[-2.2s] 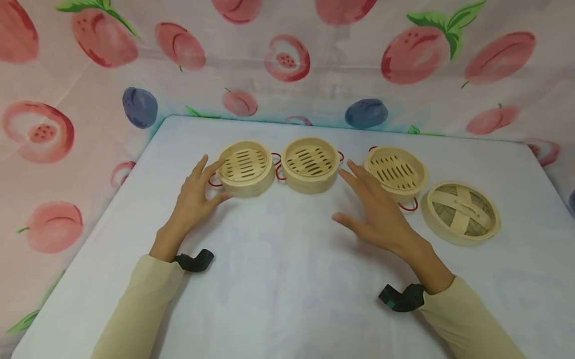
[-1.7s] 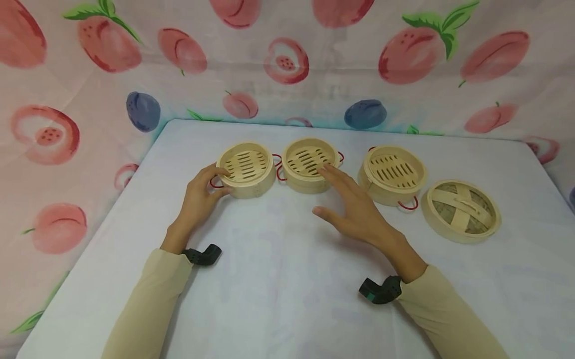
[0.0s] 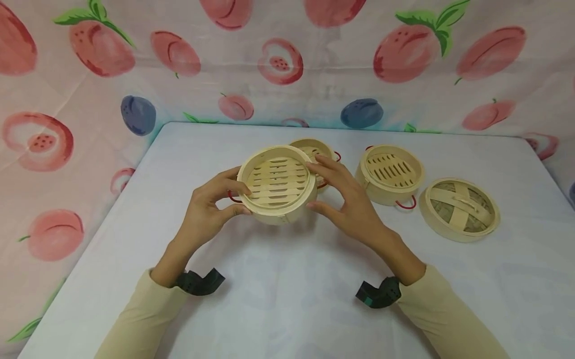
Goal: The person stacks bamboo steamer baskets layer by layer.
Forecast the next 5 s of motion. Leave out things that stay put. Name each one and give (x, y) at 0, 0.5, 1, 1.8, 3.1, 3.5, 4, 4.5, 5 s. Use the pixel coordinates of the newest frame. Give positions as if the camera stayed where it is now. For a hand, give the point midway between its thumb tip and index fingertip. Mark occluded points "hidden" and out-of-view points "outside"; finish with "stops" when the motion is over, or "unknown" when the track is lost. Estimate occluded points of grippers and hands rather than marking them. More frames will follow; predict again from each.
bamboo steamer basket with red handles: (277, 183) (298, 203) (319, 218) (339, 221) (343, 220) stops
left hand: (251, 202) (270, 220) (292, 234) (312, 236) (314, 237) (303, 214) (286, 173) (290, 171) (291, 173)
right hand: (310, 187) (330, 208) (348, 225) (363, 234) (366, 225) stops

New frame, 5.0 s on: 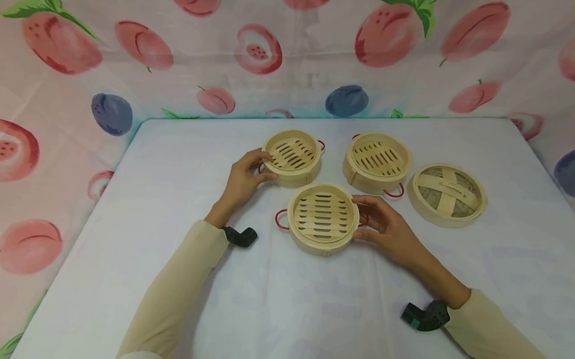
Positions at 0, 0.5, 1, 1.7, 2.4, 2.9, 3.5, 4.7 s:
bamboo steamer basket with red handles: (292, 158) (290, 156) (284, 152) (292, 162) (305, 183) (312, 191) (322, 199) (327, 205)
left hand: (276, 167) (277, 168) (269, 166) (277, 180) (289, 202) (297, 211) (305, 221) (308, 231)

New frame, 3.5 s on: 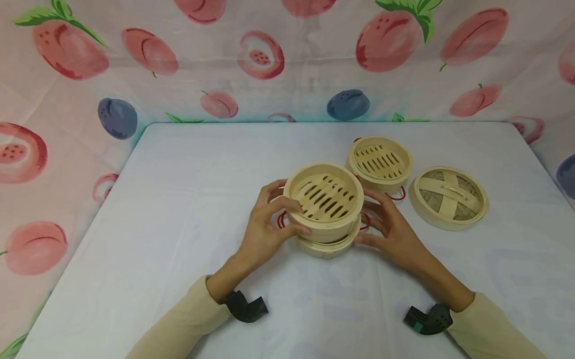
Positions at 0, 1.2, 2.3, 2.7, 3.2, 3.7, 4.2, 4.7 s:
right hand: (359, 214) (364, 201) (361, 209) (360, 214) (359, 219) (358, 221) stops

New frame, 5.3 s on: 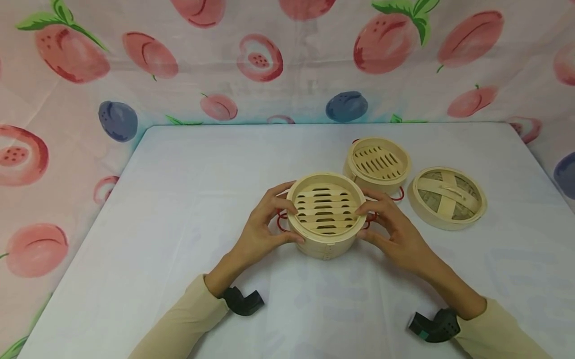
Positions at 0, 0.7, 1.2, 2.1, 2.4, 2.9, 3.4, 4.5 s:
bamboo steamer basket with red handles: (378, 166) (378, 166) (378, 166) (377, 170) (384, 167) (404, 152) (404, 149) (364, 164)
right hand: (359, 224) (392, 184) (391, 184) (389, 189) (396, 181) (421, 171) (422, 169) (382, 187)

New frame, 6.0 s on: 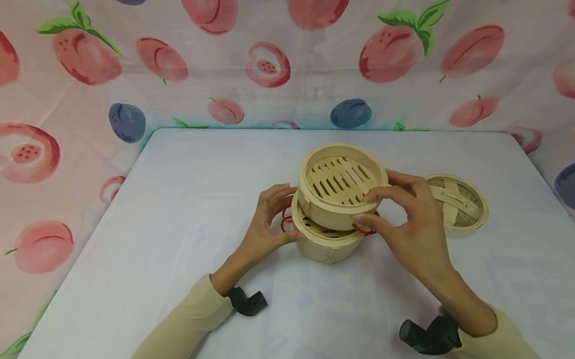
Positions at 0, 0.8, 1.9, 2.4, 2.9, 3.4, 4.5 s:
bamboo steamer basket with red handles: (342, 185) (336, 196) (334, 198) stops
right hand: (362, 210) (358, 222) (361, 225) (363, 223) (365, 211) (368, 207) (370, 199)

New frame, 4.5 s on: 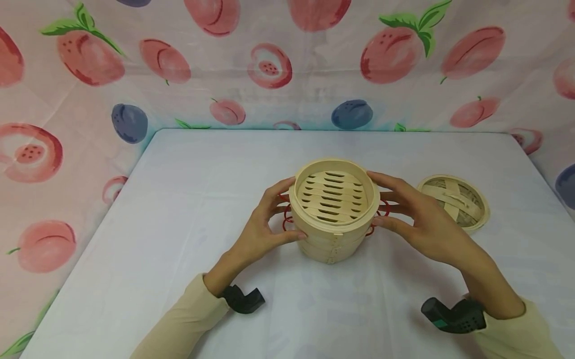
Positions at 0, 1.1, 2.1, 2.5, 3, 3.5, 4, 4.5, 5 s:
right hand: (372, 199) (374, 197) (382, 193) (432, 181) (479, 193) (486, 207) (470, 222) (465, 228) (462, 230)

